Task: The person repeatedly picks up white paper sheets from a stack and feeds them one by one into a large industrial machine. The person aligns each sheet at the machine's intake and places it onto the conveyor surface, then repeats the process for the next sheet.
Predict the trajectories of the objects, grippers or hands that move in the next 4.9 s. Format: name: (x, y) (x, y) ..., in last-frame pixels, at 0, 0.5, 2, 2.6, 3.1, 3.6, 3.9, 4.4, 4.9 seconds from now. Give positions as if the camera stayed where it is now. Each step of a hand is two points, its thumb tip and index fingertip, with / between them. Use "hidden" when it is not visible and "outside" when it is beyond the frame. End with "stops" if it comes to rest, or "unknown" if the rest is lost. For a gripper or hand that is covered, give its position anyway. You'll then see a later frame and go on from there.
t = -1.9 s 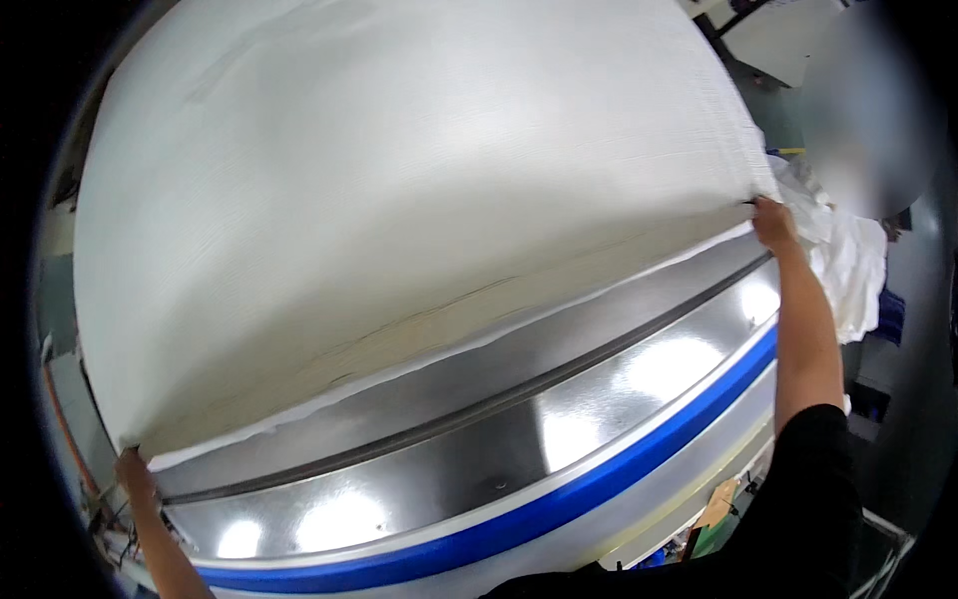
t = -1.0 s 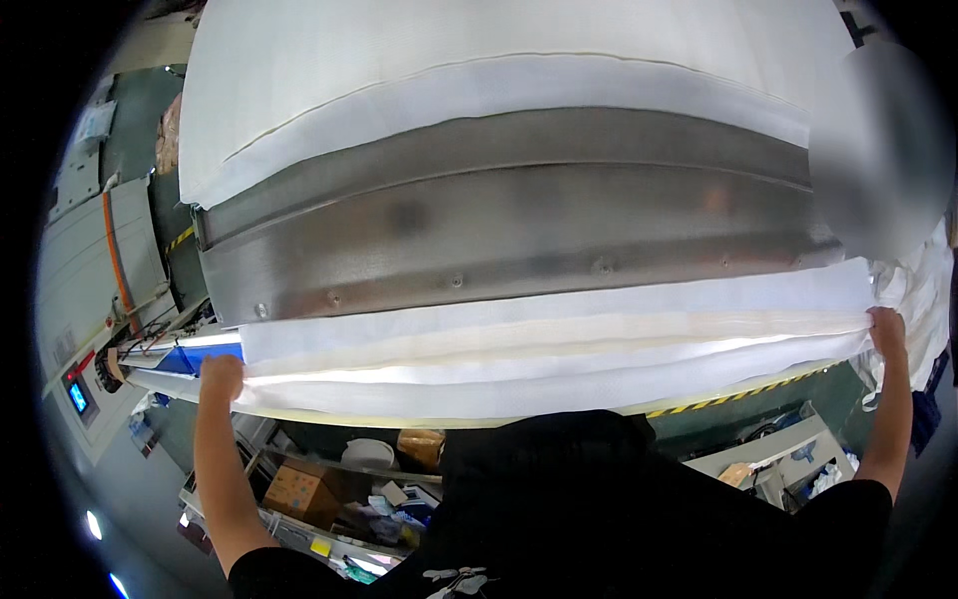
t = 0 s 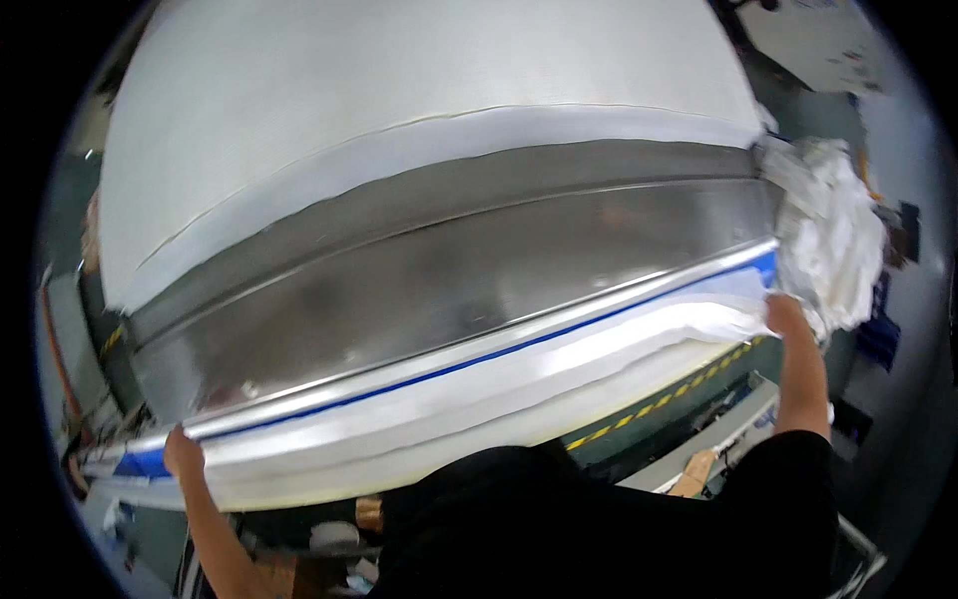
long stack of white paper strips: (501, 374) (512, 371) (180, 462) (180, 462) (180, 462) hidden hidden hidden hidden
long stack of white paper strips: (442, 120) (442, 120) (442, 120) (185, 236) (190, 240) (279, 211) (401, 170) (465, 166) (407, 152)
left hand: (187, 439)/(176, 425) (178, 415)/(175, 406) (186, 321)/(168, 308) (140, 295)/(123, 283) (139, 298)/(128, 290) (138, 332)/(131, 302) (136, 311)/(138, 302) (124, 334)/(125, 323) (95, 343)/(99, 329)
right hand: (772, 312)/(769, 304) (755, 280)/(753, 269) (133, 247)/(139, 241) (134, 246)/(140, 235) (130, 251)/(136, 242) (394, 147)/(421, 157) (661, 108)/(663, 132) (747, 157)/(745, 153) (806, 167)/(798, 152)

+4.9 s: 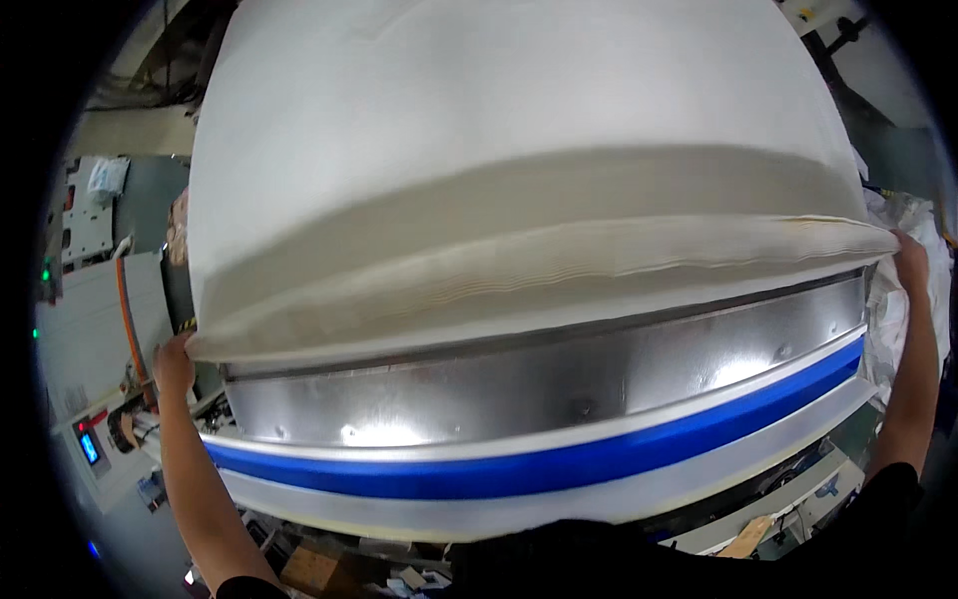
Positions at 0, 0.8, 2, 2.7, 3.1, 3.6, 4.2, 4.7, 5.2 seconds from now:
long stack of white paper strips: (546, 255) (542, 482) (632, 443) (508, 486) (390, 525) (373, 525) (348, 527) (308, 509) (243, 491)
left hand: (181, 348)/(187, 335) (279, 486)/(280, 482) (278, 427)/(276, 417) (418, 436)/(412, 421) (565, 477)/(570, 455) (540, 478)/(543, 466) (532, 495)/(542, 487) (447, 466)/(431, 444) (416, 467)/(401, 450)
right hand: (899, 247)/(894, 229) (856, 389)/(857, 390) (815, 361)/(824, 348) (682, 412)/(686, 396) (594, 462)/(602, 445) (578, 480)/(581, 451) (510, 434)/(492, 459) (564, 419)/(553, 439) (551, 343)/(550, 342)

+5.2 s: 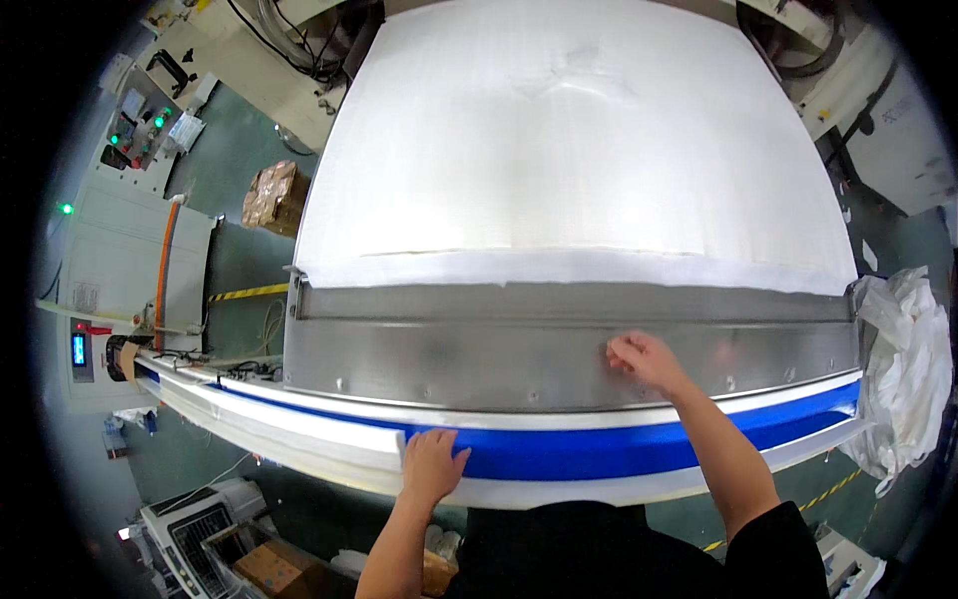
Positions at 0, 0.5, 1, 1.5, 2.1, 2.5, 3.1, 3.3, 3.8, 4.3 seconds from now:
long stack of white paper strips: (277, 424) (169, 345) (169, 345) (169, 345) hidden hidden hidden hidden hidden hidden
long stack of white paper strips: (576, 252) (576, 252) (576, 252) (576, 252) (445, 262) (514, 271) (633, 283) (643, 292) (613, 295) (595, 438)
left hand: (466, 452)/(453, 434) (403, 346)/(390, 329) (396, 328)/(384, 314) (336, 287)/(318, 267) (333, 290)/(324, 275) (317, 302)/(319, 275) (291, 287)/(297, 285) (281, 293)/(285, 292) (270, 294)/(280, 286) (263, 413)/(273, 403)
right hand: (616, 345)/(610, 352) (453, 253)/(458, 250) (340, 241)/(346, 240) (343, 236)/(350, 234) (337, 238)/(345, 235) (527, 254)/(544, 263) (820, 277)/(823, 283) (838, 296)/(836, 294) (862, 301)/(857, 293) (874, 391)/(867, 383)

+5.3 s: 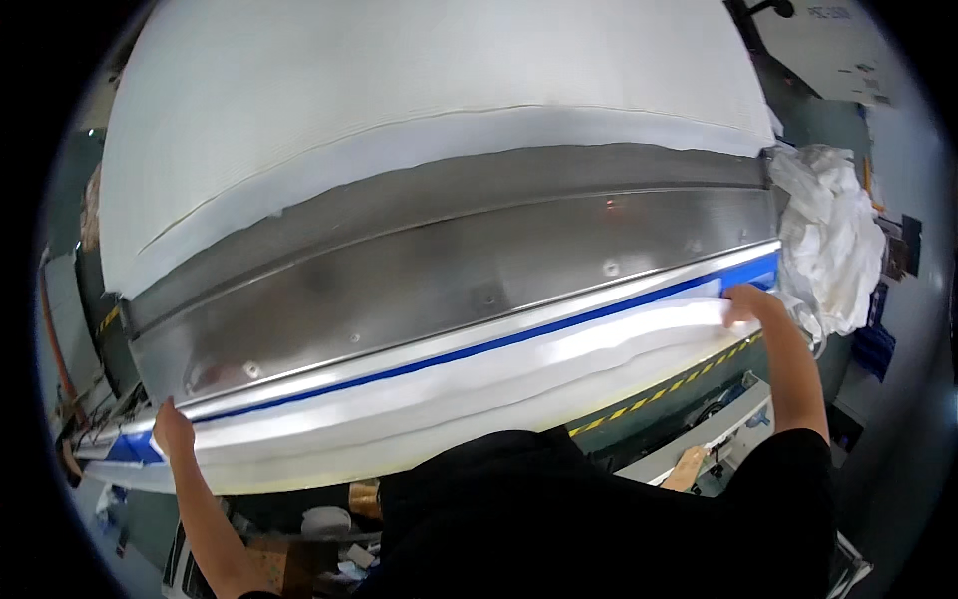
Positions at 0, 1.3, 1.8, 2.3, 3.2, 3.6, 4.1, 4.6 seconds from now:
long stack of white paper strips: (479, 374) (187, 437) (187, 437) (187, 437) hidden hidden hidden hidden
long stack of white paper strips: (442, 117) (442, 117) (442, 117) (259, 180) (408, 157) (491, 165) (451, 174) (471, 322)
left hand: (172, 416)/(167, 401) (204, 291)/(188, 277) (172, 284)/(148, 272) (149, 260)/(132, 252) (146, 284)/(150, 266) (128, 291)/(131, 290) (120, 303)/(128, 289) (137, 415)/(143, 396)
right hand: (733, 327)/(733, 310) (141, 218)/(147, 209) (144, 212)/(149, 204) (144, 212)/(149, 205) (650, 102)/(653, 123) (755, 151)/(759, 152) (784, 167)/(775, 153) (816, 253)/(810, 239)

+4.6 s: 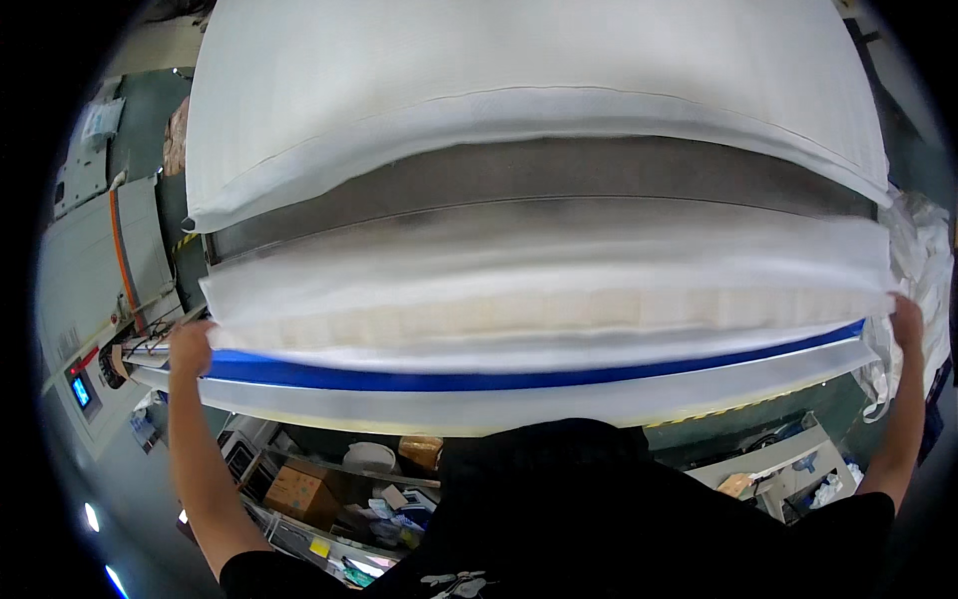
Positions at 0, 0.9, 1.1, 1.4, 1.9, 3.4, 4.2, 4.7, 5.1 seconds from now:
long stack of white paper strips: (561, 307) (537, 354) (579, 349) (571, 348) (430, 359) (430, 359) (430, 359) hidden hidden
long stack of white paper strips: (539, 90) (539, 90) (539, 90) (539, 90) (539, 90) (539, 90) (420, 126) (478, 150) (546, 153)
left hand: (200, 344)/(210, 326) (236, 349)/(232, 343) (255, 331)/(250, 314) (271, 322)/(266, 307) (276, 268)/(256, 259) (219, 217)/(200, 202) (220, 222)/(208, 211) (215, 251)/(207, 229) (216, 233)/(220, 218)
right hand: (895, 310)/(892, 294) (853, 359)/(853, 353) (832, 361)/(834, 344) (806, 354)/(812, 333) (756, 287)/(758, 283) (217, 173)/(223, 166) (219, 175)/(225, 169) (350, 154)/(375, 148) (782, 138)/(778, 153)

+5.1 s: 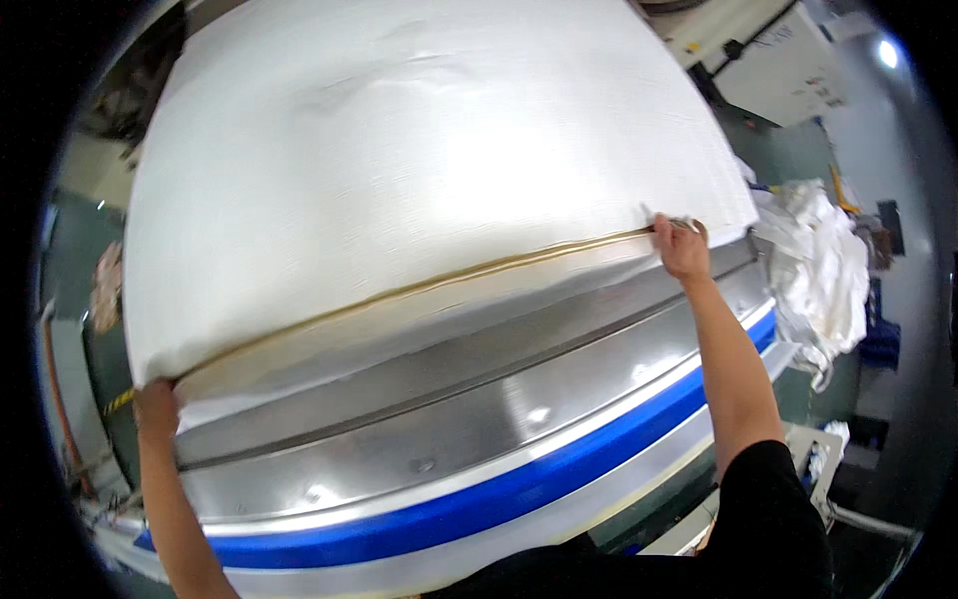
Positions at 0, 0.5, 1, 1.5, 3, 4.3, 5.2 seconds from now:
long stack of white paper strips: (457, 295) (501, 307) (470, 310) (493, 410) (531, 457) (333, 534) (333, 534)
left hand: (167, 402)/(168, 386) (146, 411)/(149, 407) (145, 424)/(149, 411) (150, 507)/(152, 493) (241, 506)/(231, 490) (276, 480)/(267, 466) (247, 412)/(227, 398)
right hand: (658, 221)/(657, 232) (737, 233)/(734, 231) (755, 234)/(746, 224) (806, 286)/(796, 269) (731, 368)/(728, 350) (619, 409)/(623, 399) (172, 341)/(176, 334)

